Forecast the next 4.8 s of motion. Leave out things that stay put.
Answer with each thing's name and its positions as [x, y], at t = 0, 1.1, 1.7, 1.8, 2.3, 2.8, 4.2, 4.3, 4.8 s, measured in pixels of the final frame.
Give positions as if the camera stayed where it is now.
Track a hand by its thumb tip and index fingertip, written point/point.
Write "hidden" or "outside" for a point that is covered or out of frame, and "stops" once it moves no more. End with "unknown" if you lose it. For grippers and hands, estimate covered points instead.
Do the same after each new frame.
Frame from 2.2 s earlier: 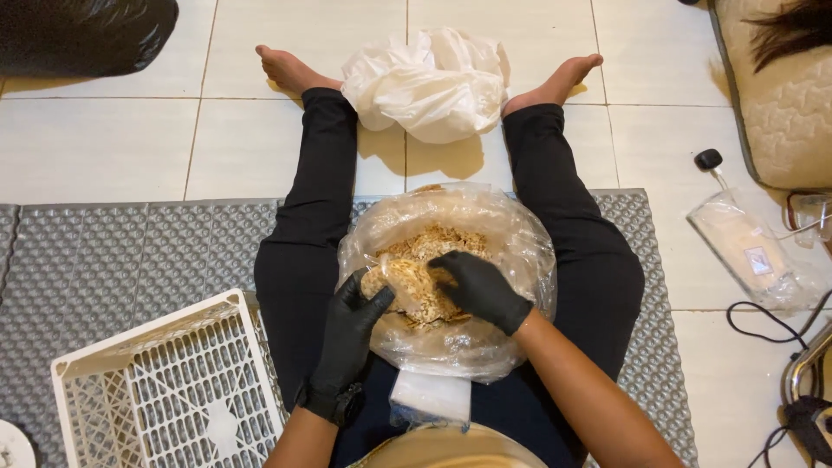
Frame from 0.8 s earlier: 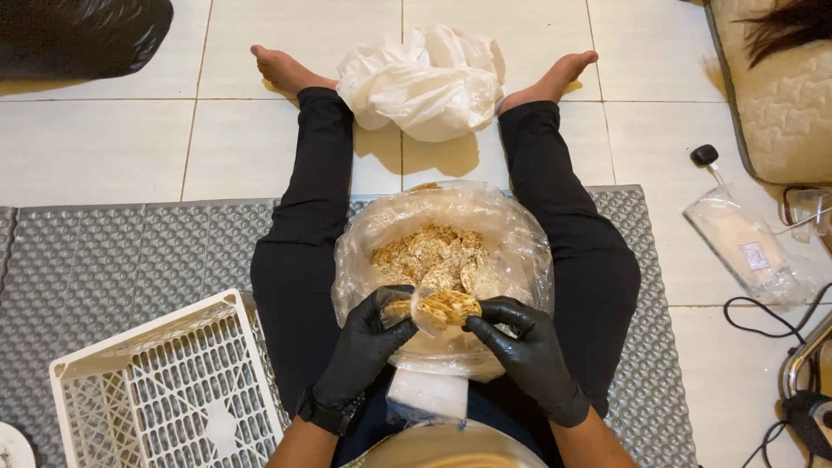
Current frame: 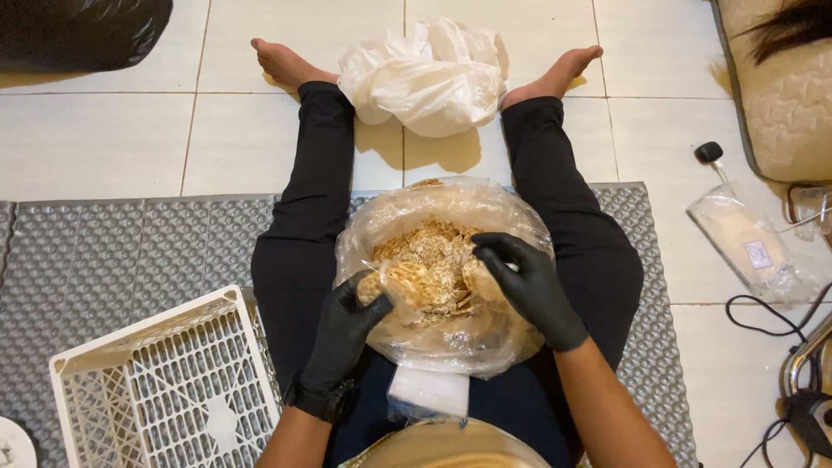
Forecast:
small clear plastic bag of crackers: [394, 285] [404, 284] [418, 351] [421, 358] [417, 329] [408, 337] [420, 311] [411, 301] [391, 282]
round golden cracker: hidden hidden [499, 331] [494, 341] [462, 321] [439, 344] hidden hidden hidden
left hand: [399, 297]/[391, 275] [405, 295]/[394, 274] [417, 360]/[416, 323] [417, 367]/[418, 329] [422, 342]/[418, 309] [413, 335]/[422, 311] [419, 324]/[420, 294] [404, 318]/[404, 285] [390, 294]/[384, 267]
right hand: [480, 252]/[471, 240] [464, 259]/[467, 256] [519, 329]/[518, 320] [517, 341]/[519, 329] [480, 330]/[482, 324] [465, 366]/[460, 349] [450, 328]/[457, 320] [480, 300]/[465, 293] [432, 289]/[432, 257]

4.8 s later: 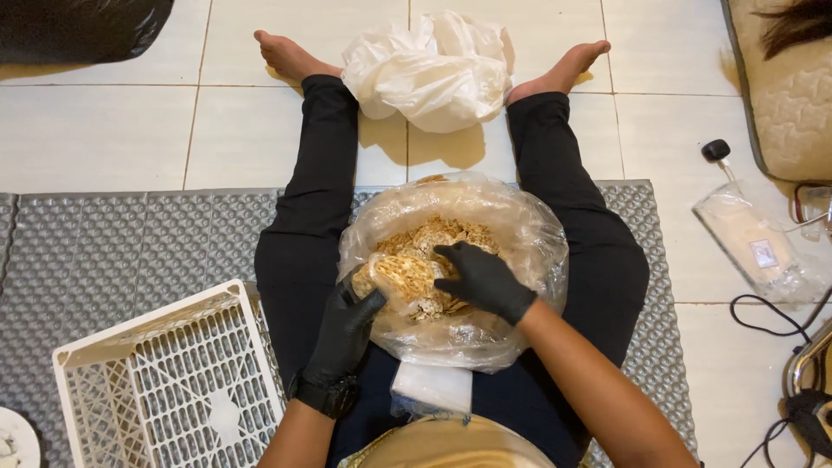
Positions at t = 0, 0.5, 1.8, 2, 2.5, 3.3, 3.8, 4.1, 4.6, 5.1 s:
small clear plastic bag of crackers: [394, 277] [402, 319] [408, 333] [408, 340] [420, 340] [401, 290] [414, 294] [411, 295] [430, 348] [426, 339]
round golden cracker: hidden [452, 282] [444, 334] [443, 345] hidden hidden hidden hidden hidden hidden
round golden cracker: hidden hidden hidden hidden hidden hidden hidden [466, 277] [507, 327] [470, 328]
left hand: [393, 289]/[387, 262] [408, 339]/[405, 305] [412, 344]/[422, 316] [414, 343]/[425, 313] [420, 343]/[431, 309] [403, 302]/[397, 274] [407, 308]/[398, 284] [413, 308]/[403, 280] [414, 359]/[424, 329] [429, 360]/[431, 313]
right hand: [435, 284]/[435, 253] [457, 276]/[449, 265] [462, 354]/[468, 339] [459, 376]/[466, 348] [455, 380]/[459, 349] [477, 262]/[476, 248] [493, 299]/[485, 271] [478, 270]/[480, 258] [536, 328]/[539, 316] [489, 342]/[481, 322]

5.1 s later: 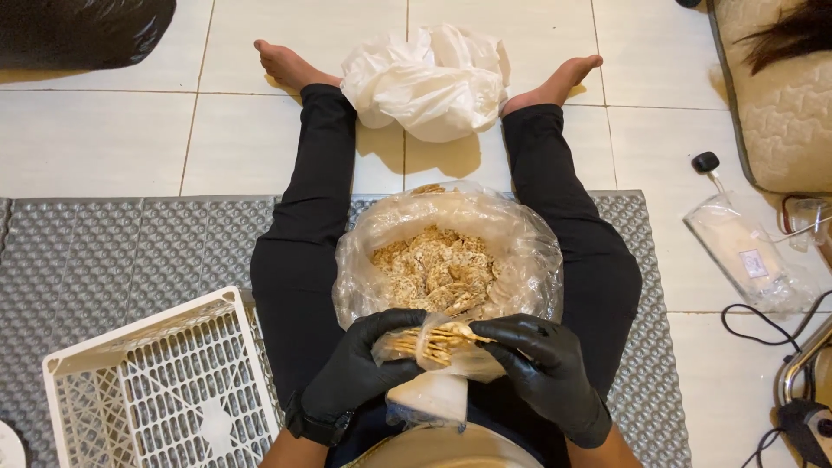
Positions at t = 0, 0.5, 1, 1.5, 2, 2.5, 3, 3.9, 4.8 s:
small clear plastic bag of crackers: [421, 344] [440, 336] [446, 331] [439, 313] [449, 283] [438, 283] [440, 316] [438, 322] [427, 324]
left hand: [424, 365]/[426, 318] [433, 353]/[435, 315] [451, 342]/[458, 313] [439, 314]/[445, 284] [435, 317]/[420, 293] [426, 320]/[420, 322] [473, 365]/[440, 371] [398, 291]/[429, 290] [382, 288]/[410, 285]
right hand: [484, 347]/[477, 327] [476, 361]/[463, 284] [442, 337]/[447, 315] [452, 318]/[462, 297] [466, 307]/[485, 309] [456, 317]/[476, 318] [470, 311]/[485, 312] [464, 316]/[483, 312] [473, 320]/[473, 299]

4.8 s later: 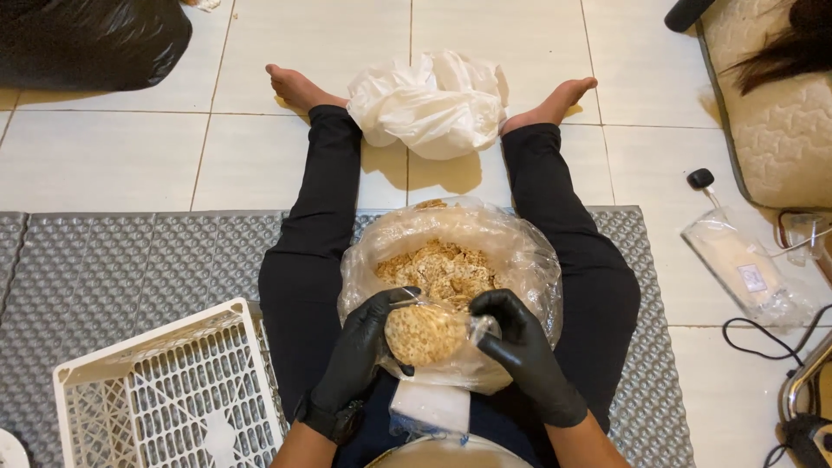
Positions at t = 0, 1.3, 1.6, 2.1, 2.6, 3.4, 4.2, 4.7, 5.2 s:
small clear plastic bag of crackers: [430, 334] [428, 331] [419, 327] [419, 333] [426, 320] [420, 333] [412, 334] [412, 329] [416, 327]
left hand: [387, 300]/[413, 297] [390, 302]/[416, 296] [364, 298]/[404, 292] [363, 294]/[408, 290] [370, 307]/[409, 289] [369, 306]/[405, 297] [358, 304]/[389, 294] [364, 303]/[390, 296] [366, 300]/[398, 291]
right hand: [474, 331]/[475, 311] [489, 327]/[492, 327] [493, 307]/[495, 282] [490, 307]/[503, 317] [474, 318]/[480, 319] [488, 315]/[484, 281] [478, 317]/[495, 334] [477, 324]/[491, 330] [507, 307]/[507, 287]

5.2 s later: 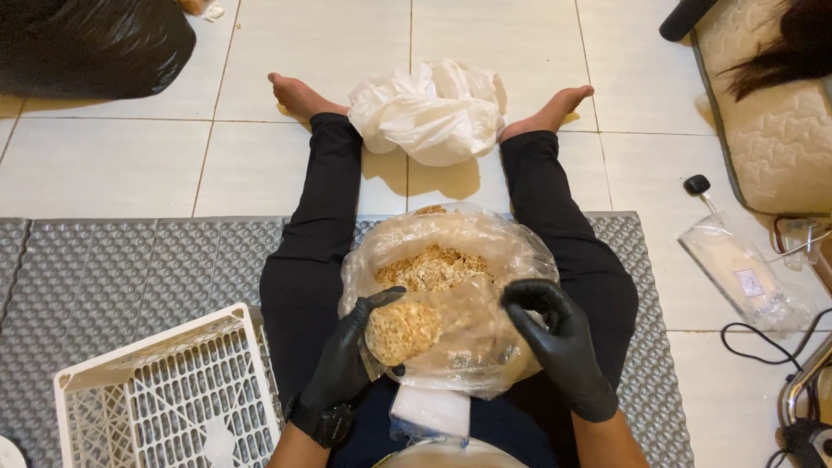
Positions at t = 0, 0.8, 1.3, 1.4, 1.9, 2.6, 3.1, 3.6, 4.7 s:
small clear plastic bag of crackers: [416, 330] [375, 309] [388, 319] [389, 321] [414, 342] [441, 350] [416, 330] [420, 338] [441, 360]
round golden cracker: hidden [471, 291] [499, 267] [516, 269] [467, 320] hidden hidden hidden hidden
left hand: [366, 303]/[398, 294] [345, 307]/[365, 289] [365, 323]/[375, 287] [369, 326]/[381, 291] [392, 343]/[410, 313] [275, 75]/[291, 75] [273, 73]/[281, 74] [276, 75]/[297, 76] [276, 76]/[292, 74]
right hand: [507, 310]/[506, 289] [468, 296]/[465, 286] [509, 276]/[506, 270] [525, 285]/[526, 274] [482, 327]/[484, 324] [500, 309]/[494, 305] [492, 329]/[490, 329] [508, 355]/[508, 342] [510, 331]/[488, 310]

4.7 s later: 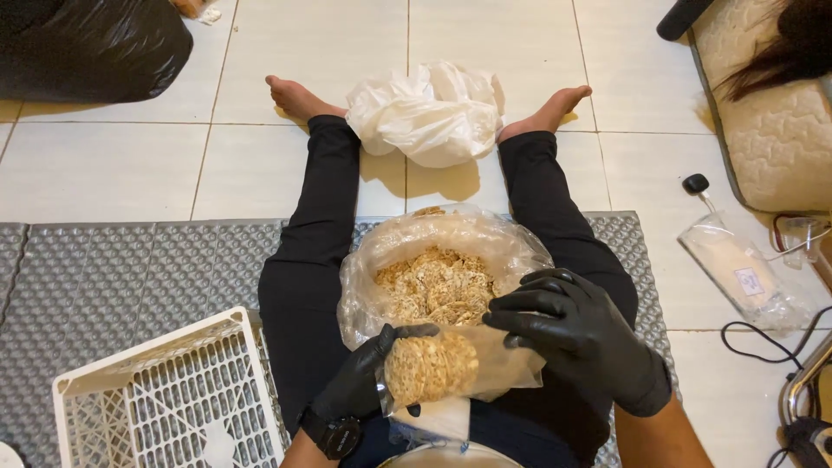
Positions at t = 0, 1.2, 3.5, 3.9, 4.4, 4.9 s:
small clear plastic bag of crackers: [439, 365] [431, 363] [453, 333] stops
right hand: [508, 337]/[486, 316] [504, 372]/[470, 316] unknown

